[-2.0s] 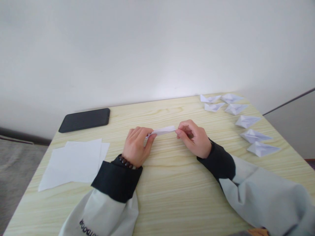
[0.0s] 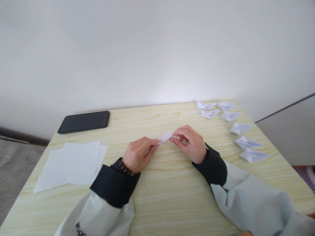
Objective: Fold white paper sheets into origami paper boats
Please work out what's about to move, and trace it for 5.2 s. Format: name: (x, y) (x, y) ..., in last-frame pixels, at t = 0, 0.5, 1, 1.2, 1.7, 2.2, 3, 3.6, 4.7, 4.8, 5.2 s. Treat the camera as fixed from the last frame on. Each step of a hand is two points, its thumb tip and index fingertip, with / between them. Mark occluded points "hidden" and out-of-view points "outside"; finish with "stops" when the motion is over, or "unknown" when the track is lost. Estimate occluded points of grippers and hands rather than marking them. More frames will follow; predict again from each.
folded white paper: (165, 137) (163, 137) (161, 137) (162, 136) (164, 132) (160, 135) stops
left hand: (157, 147)/(161, 143) (155, 144)/(159, 141) (158, 145)/(159, 138) (157, 142)/(158, 138) (156, 140)/(158, 138) (153, 139)/(156, 138) (156, 141)/(156, 136) (156, 141)/(159, 141) (152, 140)/(157, 137) (152, 140)/(158, 138) (154, 142)/(158, 140)
right hand: (173, 139)/(171, 136) (171, 140)/(166, 135) (172, 139)/(166, 135) (172, 139)/(167, 134) (173, 135)/(170, 132) (168, 141)/(165, 138) (170, 137)/(165, 136) (162, 142)/(160, 141) (166, 137)/(161, 137) stops

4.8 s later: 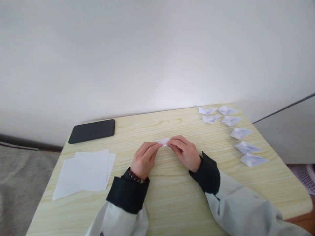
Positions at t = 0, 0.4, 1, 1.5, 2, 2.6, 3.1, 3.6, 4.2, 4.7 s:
left hand: (158, 149)/(163, 146) (160, 150)/(163, 149) (155, 147)/(156, 139) (156, 144)/(156, 137) (158, 142)/(158, 136) (158, 142)/(157, 136) (158, 144)/(156, 134) (159, 143)/(155, 142) (161, 146)/(160, 140) (164, 148)/(162, 143)
right hand: (171, 146)/(167, 145) (170, 147)/(166, 147) (173, 145)/(170, 145) (172, 142)/(171, 142) (171, 140)/(170, 140) (172, 140)/(171, 139) (175, 136)/(174, 136) (176, 136)/(175, 135) (173, 142)/(170, 142) (170, 144)/(170, 138)

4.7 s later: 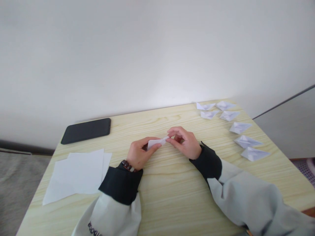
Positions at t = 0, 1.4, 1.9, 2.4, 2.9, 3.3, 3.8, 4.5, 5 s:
folded white paper: (158, 142) (155, 147) (157, 144) (154, 148) (153, 147) (155, 146) (156, 146) (156, 147) (160, 140)
left hand: (161, 144)/(159, 140) (160, 142)/(158, 140) (162, 138)/(161, 138) (162, 139)/(161, 142) (162, 140)/(161, 143) (163, 140)/(162, 143) (163, 141)/(162, 143) (163, 141)/(162, 143) (164, 140)/(163, 134)
right hand: (168, 141)/(168, 134) (168, 144)/(164, 142) (170, 140)/(165, 140) (169, 142)/(164, 142) (169, 144)/(164, 145) (168, 142)/(167, 140) (169, 143)/(167, 146) (169, 144)/(167, 146) (173, 136)/(171, 138)

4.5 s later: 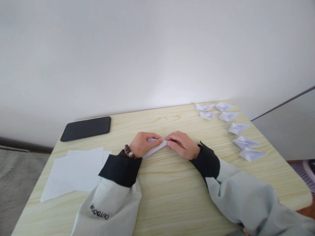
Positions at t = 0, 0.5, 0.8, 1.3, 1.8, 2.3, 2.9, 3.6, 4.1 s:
folded white paper: (155, 146) (159, 138) (162, 132) (166, 133) (166, 130) (166, 131) (165, 133) (167, 132) (169, 134)
left hand: (163, 140)/(162, 142) (163, 139)/(162, 133) (162, 138)/(159, 134) (158, 133)/(154, 131) (159, 131)/(157, 130) (160, 132)/(157, 128) (162, 135)/(160, 135) (161, 134)/(159, 130) (163, 135)/(160, 135)
right hand: (168, 143)/(166, 145) (172, 135)/(170, 137) (170, 134)/(170, 135) (171, 134)/(169, 132) (172, 133)/(169, 132) (171, 134)/(168, 132) (171, 134)/(167, 134) (172, 133)/(169, 127) (171, 135)/(168, 130)

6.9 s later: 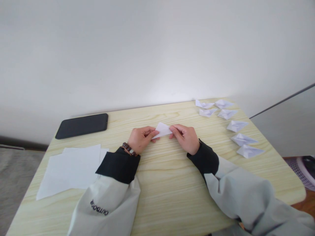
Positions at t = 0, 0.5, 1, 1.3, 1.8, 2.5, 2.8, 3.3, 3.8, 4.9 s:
folded white paper: (162, 130) (163, 127) (163, 128) (163, 129) (163, 132) (165, 131) (165, 132) (165, 130) (166, 129) (166, 136)
left hand: (161, 132)/(159, 132) (160, 133)/(160, 131) (160, 134)/(160, 132) (160, 134)/(161, 140) (162, 139)/(162, 123) (163, 141)/(162, 126) (162, 138)/(160, 126) (162, 137)/(161, 122) (161, 135)/(160, 123) (163, 134)/(163, 129)
right hand: (171, 128)/(168, 134) (172, 127)/(169, 128) (173, 126)/(169, 129) (172, 128)/(167, 127) (171, 130)/(167, 128) (166, 137)/(165, 129) (169, 136)/(167, 131) (168, 135)/(165, 128) (169, 134)/(168, 122) (168, 135)/(165, 130)

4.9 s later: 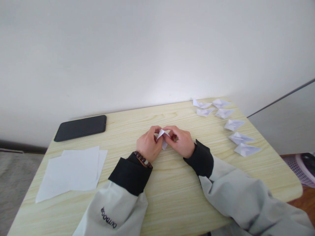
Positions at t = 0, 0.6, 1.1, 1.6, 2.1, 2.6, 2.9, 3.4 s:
folded white paper: (163, 136) (160, 137) (160, 137) (158, 139) (159, 138) (158, 140) (159, 139) (159, 137)
left hand: (161, 135)/(161, 130) (160, 139)/(161, 127) (157, 134)/(162, 130) (157, 132)/(160, 130) stops
right hand: (166, 136)/(163, 131) (168, 137)/(160, 132) (168, 136)/(159, 131) (169, 137)/(159, 135) (164, 134)/(168, 141) stops

